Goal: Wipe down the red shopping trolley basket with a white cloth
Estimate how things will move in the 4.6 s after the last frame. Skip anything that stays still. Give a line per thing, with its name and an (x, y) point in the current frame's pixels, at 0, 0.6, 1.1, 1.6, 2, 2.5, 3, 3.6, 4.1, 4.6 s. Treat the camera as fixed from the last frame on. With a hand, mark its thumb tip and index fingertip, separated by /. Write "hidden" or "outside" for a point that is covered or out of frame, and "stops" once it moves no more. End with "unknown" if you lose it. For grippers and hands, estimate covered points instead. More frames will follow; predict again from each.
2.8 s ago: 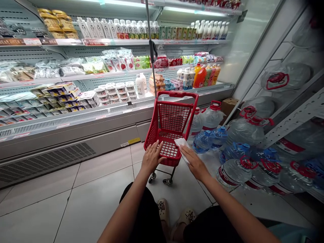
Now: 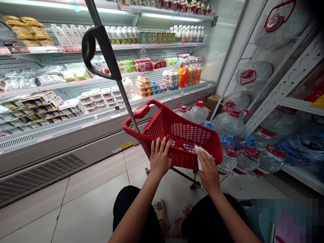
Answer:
red shopping trolley: (175, 137) (180, 139) (186, 140) (186, 140) (183, 139) (182, 138) (178, 136) (174, 136) (170, 133) (168, 135)
white cloth: (199, 153) (189, 150) (186, 147) (182, 145) (183, 148) (188, 148) (211, 154) (197, 156) (192, 160) (201, 155)
left hand: (169, 157)/(170, 143) (161, 147)/(163, 135) (168, 150)/(168, 133) (168, 150)/(167, 134) (161, 151)/(165, 135) (171, 158)/(175, 141) (166, 152)/(171, 137) (173, 158)/(182, 143) (181, 154)/(177, 142) (169, 154)/(160, 142)
right hand: (204, 167)/(198, 151) (194, 164)/(187, 150) (163, 154)/(159, 141) (185, 164)/(180, 148) (191, 166)/(183, 151) (192, 164)/(187, 149) (217, 170)/(212, 155) (204, 165)/(196, 152) (198, 176)/(190, 161) (211, 172)/(202, 158)

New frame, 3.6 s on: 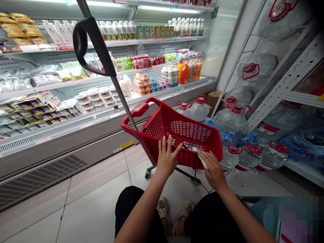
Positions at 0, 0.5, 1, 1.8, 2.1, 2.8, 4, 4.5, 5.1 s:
red shopping trolley: (175, 135) (170, 132) (169, 134) (167, 135) (166, 133) (161, 135) (167, 135) (165, 136) (164, 137)
white cloth: (199, 155) (193, 159) (203, 154) (195, 157) (180, 164) (171, 160) (165, 146) (184, 134) (206, 125)
left hand: (174, 158)/(182, 142) (182, 153)/(178, 141) (169, 153)/(160, 141) (159, 150)/(155, 139) (177, 166)/(172, 151) (154, 162)/(152, 147) (159, 160)/(151, 146) (162, 156)/(155, 142) (167, 158)/(164, 143)
right hand: (206, 164)/(198, 151) (200, 175)/(192, 160) (213, 171)/(203, 156) (206, 172)/(195, 159) (191, 181)/(179, 169) (188, 169)/(170, 162) (180, 161)/(164, 152) (191, 148)/(181, 137) (210, 144)/(204, 129)

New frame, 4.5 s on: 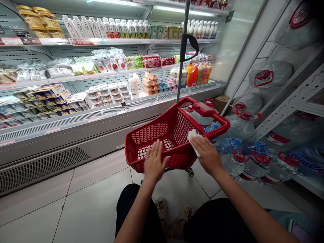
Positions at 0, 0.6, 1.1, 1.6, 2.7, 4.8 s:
red shopping trolley: (173, 136) (171, 137) (173, 137) (173, 138) (167, 138) (169, 138)
white cloth: (193, 136) (216, 129) (224, 133) (222, 133) (213, 135) (214, 138)
left hand: (168, 156)/(162, 142) (173, 158)/(171, 144) unknown
right hand: (199, 151)/(190, 139) (219, 148)/(215, 132) (219, 149)/(220, 135) (206, 145)/(218, 136) (198, 144)/(208, 135) (200, 148)/(211, 140)

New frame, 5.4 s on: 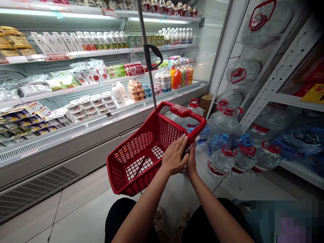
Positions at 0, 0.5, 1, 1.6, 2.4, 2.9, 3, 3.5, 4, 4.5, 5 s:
red shopping trolley: (153, 146) (153, 147) (152, 148) (154, 148) (161, 156) (164, 162) (166, 160) (169, 160) (167, 154) (161, 149) (161, 147)
white cloth: (200, 134) (204, 127) (191, 130) (171, 148) (183, 153) (158, 182) (165, 175) (161, 181) (198, 142) (163, 165) (154, 169)
left hand: (188, 154)/(189, 137) (188, 154)/(189, 138) (178, 159)/(177, 141) (157, 169)/(157, 154) (159, 181)/(158, 165) (159, 188)/(149, 169) (159, 188)/(148, 169) (161, 188)/(149, 170) (162, 181)/(150, 164) (164, 189)/(157, 163) (159, 179)/(151, 158)
right hand: (191, 149)/(196, 140) (199, 138)/(206, 127) (193, 144)/(186, 134) (179, 157)/(167, 151) (185, 164)/(177, 154) (168, 193)/(153, 186) (181, 184)/(164, 179) (173, 194)/(159, 187) (208, 156)/(197, 143) (177, 174)/(162, 167) (166, 181)/(152, 172)

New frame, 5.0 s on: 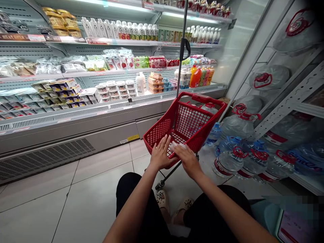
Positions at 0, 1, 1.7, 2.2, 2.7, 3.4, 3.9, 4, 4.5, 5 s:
red shopping trolley: (181, 128) (180, 133) (180, 134) (179, 132) (174, 129) (174, 131) (173, 134) (173, 134) (172, 134) (175, 134)
white cloth: (173, 146) (188, 155) (189, 166) (172, 160) (180, 160) (174, 143) (170, 138) (171, 141) (170, 141) (182, 145)
left hand: (175, 156)/(170, 137) (177, 162)/(174, 142) (189, 171)/(189, 157) (167, 161)/(174, 155) (176, 162)/(182, 155) (178, 156)/(181, 144) (164, 149)/(173, 141) (168, 150)/(175, 142) (166, 149)/(175, 141) (175, 152)/(183, 146)
right hand: (181, 157)/(171, 147) (190, 172)/(182, 158) (198, 162)/(203, 147) (192, 160)/(196, 146) (190, 152)/(195, 139) (183, 151)/(190, 138) (190, 153)/(196, 140) (191, 154)/(196, 140) (192, 154)/(198, 140) (194, 153)/(199, 139)

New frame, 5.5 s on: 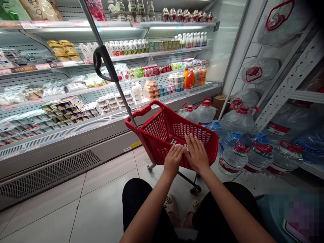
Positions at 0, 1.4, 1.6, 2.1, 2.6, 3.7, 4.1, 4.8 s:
white cloth: (181, 147) (154, 132) (154, 132) (165, 137) (169, 140) (170, 150) (162, 158) (175, 156)
left hand: (180, 154)/(185, 148) (150, 139)/(156, 133) (152, 140)/(157, 132) (163, 145)/(169, 137) (166, 148)/(173, 141) (170, 160)/(177, 152) (164, 172)/(170, 160) (168, 156)/(171, 152)
right hand: (184, 150)/(188, 136) (183, 155)/(184, 140) (181, 156)/(183, 140) (197, 156)/(202, 141) (188, 158)/(193, 143) (183, 157)/(183, 143) (183, 154)/(179, 143) (177, 168)/(175, 147)

